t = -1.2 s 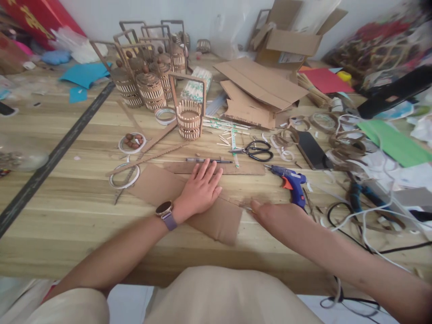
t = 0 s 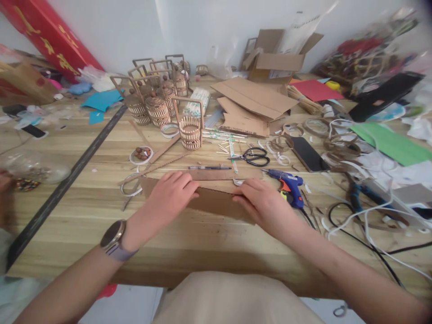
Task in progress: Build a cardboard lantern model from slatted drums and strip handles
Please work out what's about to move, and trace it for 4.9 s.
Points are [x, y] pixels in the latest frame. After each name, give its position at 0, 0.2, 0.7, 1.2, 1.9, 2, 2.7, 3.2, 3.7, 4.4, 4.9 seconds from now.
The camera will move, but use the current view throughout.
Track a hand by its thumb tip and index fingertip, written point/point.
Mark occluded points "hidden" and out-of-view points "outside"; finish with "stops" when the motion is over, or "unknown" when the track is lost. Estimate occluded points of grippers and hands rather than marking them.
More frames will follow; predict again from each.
printed cardboard sheet: [201, 198] [203, 214] [210, 223] [209, 222] [211, 223] [211, 223] [205, 218] [202, 222] [200, 223] [201, 212] [201, 212]
black and yellow utility knife: [255, 188] [255, 188] [255, 188] [255, 188] [255, 188] [255, 188] [264, 191] [296, 208] [307, 222] [301, 214] [297, 207]
left hand: [195, 196]/[194, 192] [195, 217]/[198, 214] [201, 245]/[197, 242] [201, 240]/[195, 241] [198, 229]/[204, 222] [200, 230]/[207, 217] [195, 239]/[197, 211] [216, 252]/[218, 215] [236, 246]/[238, 214] [235, 238]/[233, 203] [230, 229]/[228, 200]
right hand: [234, 197]/[235, 200] [254, 222]/[248, 221] [248, 241]/[245, 245] [247, 236]/[245, 243] [243, 229]/[238, 226] [243, 228]/[235, 222] [268, 198]/[261, 187] [284, 223]/[274, 222] [289, 224]/[285, 241] [278, 215]/[280, 237] unknown

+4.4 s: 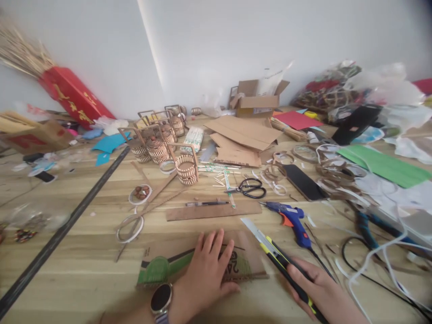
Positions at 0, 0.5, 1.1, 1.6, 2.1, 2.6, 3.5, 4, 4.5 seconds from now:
printed cardboard sheet: [201, 259] [201, 259] [188, 258] [183, 255] [183, 255] [182, 259] [181, 258] [181, 260] [180, 261]
black and yellow utility knife: [286, 270] [286, 264] [286, 257] [279, 258] [275, 258] [272, 259] [276, 265] [273, 262] [275, 266]
left hand: [239, 292]/[232, 243] [232, 279]/[227, 240] [222, 270]/[220, 235] [220, 267]/[216, 234] [219, 263]/[215, 233] [218, 261]/[215, 233] [218, 259]/[216, 232] stops

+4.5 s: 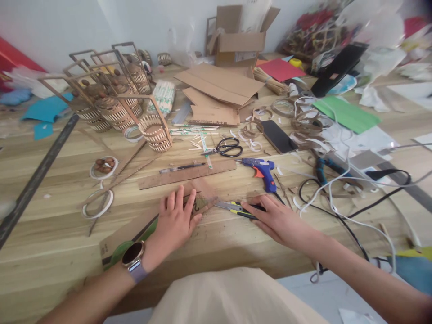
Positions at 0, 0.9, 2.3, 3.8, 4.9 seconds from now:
printed cardboard sheet: [161, 222] [166, 217] [177, 208] [173, 209] [178, 201]
black and yellow utility knife: [246, 211] [239, 197] [238, 197] [234, 199] [230, 204]
left hand: [198, 213]/[193, 191] [206, 198]/[196, 178] [193, 210]/[206, 197] [185, 218]/[196, 203] [180, 227]/[191, 211]
right hand: [253, 215]/[239, 203] [246, 206]/[235, 191] [238, 204]/[230, 192] [233, 205]/[226, 193] [231, 211]/[224, 197]

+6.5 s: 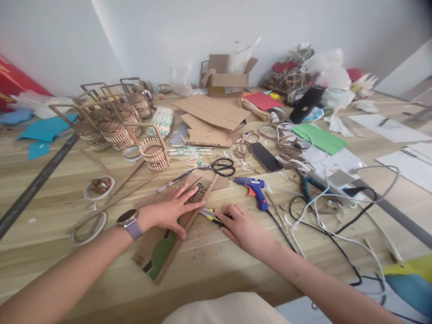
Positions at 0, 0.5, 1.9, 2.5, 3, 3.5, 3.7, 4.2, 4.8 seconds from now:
printed cardboard sheet: [177, 222] [178, 220] [179, 218] [180, 218] [180, 218] [180, 218] [180, 218] [180, 218] [183, 214]
black and yellow utility knife: [221, 220] [221, 228] [211, 247] [203, 259] [204, 268] [197, 271] [197, 272] [201, 279] [247, 227]
left hand: [183, 240]/[204, 203] [185, 239]/[204, 203] [194, 215]/[204, 204] [193, 215]/[204, 204] [194, 215]/[204, 204] [193, 215]/[204, 204] [194, 215]/[204, 205] [194, 214]/[205, 204] [188, 233]/[179, 213]
right hand: [223, 228]/[215, 214] [222, 235]/[214, 221] [216, 255]/[205, 241] [211, 265]/[198, 252] [208, 271]/[194, 260] [203, 277]/[190, 267] [202, 278]/[189, 268] [204, 283]/[192, 274] [248, 239]/[243, 220]

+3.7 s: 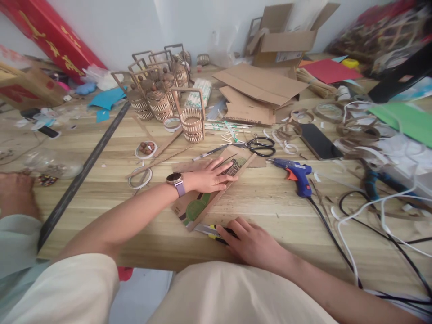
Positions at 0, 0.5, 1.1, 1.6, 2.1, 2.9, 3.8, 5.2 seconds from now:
printed cardboard sheet: [212, 186] [212, 186] [215, 184] [213, 174] [204, 182] stops
black and yellow utility knife: [223, 234] [226, 240] [280, 208] [275, 185] [285, 196] stops
narrow cardboard strip: hidden hidden [227, 187] [224, 184] [242, 177] [216, 156] [225, 157] [238, 164]
left hand: [225, 187]/[236, 180] [225, 186]/[236, 179] [218, 200]/[211, 182] [192, 185]/[191, 188] [239, 199]/[237, 205] [227, 187]/[227, 189] [232, 188]/[232, 191] [223, 199]/[231, 203]
right hand: [228, 239]/[217, 227] [230, 243]/[219, 233] [283, 218]/[280, 200] [266, 185]/[266, 178] [243, 171]/[244, 182] [232, 203]/[226, 203] [230, 201]/[229, 205] [237, 196]/[237, 201]

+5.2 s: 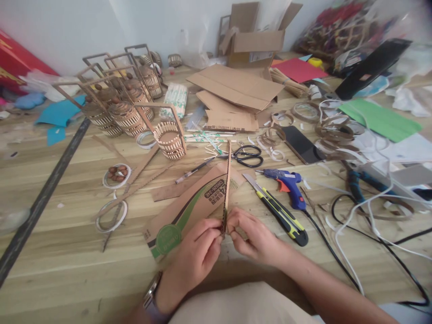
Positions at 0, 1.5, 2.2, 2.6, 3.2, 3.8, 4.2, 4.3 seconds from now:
black and yellow utility knife: [279, 212] [268, 238] [259, 253] [252, 248] stops
left hand: [216, 236]/[225, 239] [208, 225]/[216, 235] [207, 226]/[214, 235] [206, 230]/[214, 236] [204, 231]/[216, 237] [205, 233]/[214, 244] stops
right hand: [232, 229]/[233, 239] [257, 215]/[250, 205] [246, 258]/[230, 219] [234, 246]/[216, 218] [229, 247]/[209, 222] stops

